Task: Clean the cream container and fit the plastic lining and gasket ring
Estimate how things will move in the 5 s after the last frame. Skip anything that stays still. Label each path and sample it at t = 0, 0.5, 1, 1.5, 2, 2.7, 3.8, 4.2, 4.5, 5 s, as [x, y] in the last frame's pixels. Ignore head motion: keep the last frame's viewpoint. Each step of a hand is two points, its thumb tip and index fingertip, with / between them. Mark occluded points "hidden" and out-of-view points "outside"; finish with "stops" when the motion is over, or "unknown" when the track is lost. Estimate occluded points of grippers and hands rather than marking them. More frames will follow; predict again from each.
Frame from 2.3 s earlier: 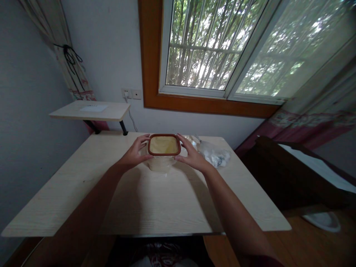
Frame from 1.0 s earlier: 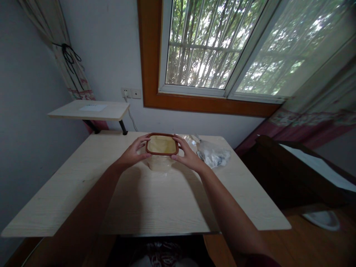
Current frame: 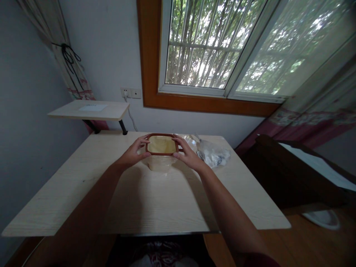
right hand: [172, 155]/[172, 140] [172, 154]/[171, 140] [172, 155]/[171, 140] [172, 155]/[172, 141] [172, 156]/[173, 141] [172, 156]/[173, 141] [172, 156]/[173, 142] [172, 155]/[173, 142] [173, 155]/[176, 139] [170, 161]/[174, 147]

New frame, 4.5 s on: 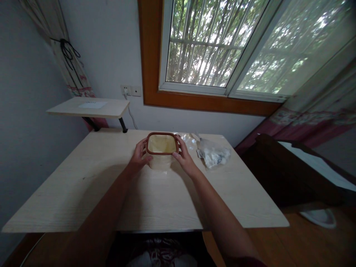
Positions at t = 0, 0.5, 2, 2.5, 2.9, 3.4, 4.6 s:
left hand: [151, 158]/[146, 139] [154, 161]/[148, 145] [151, 159]/[152, 149] [152, 157]/[148, 160] [152, 155]/[148, 158] [155, 158]/[151, 160] [157, 159]/[154, 161]
right hand: [173, 153]/[176, 137] [169, 159]/[174, 145] [180, 155]/[178, 148] [177, 157]/[175, 147] [165, 168]/[161, 156] [160, 168]/[158, 160] [168, 150]/[167, 143]

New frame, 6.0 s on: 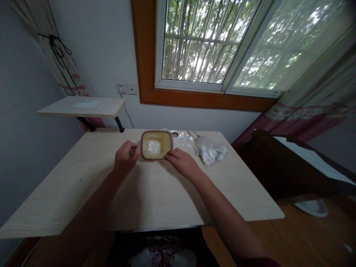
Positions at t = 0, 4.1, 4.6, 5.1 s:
translucent cream container with brown rim: [156, 145] [147, 155] stops
right hand: [169, 160]/[164, 158] [161, 169]/[157, 167] stops

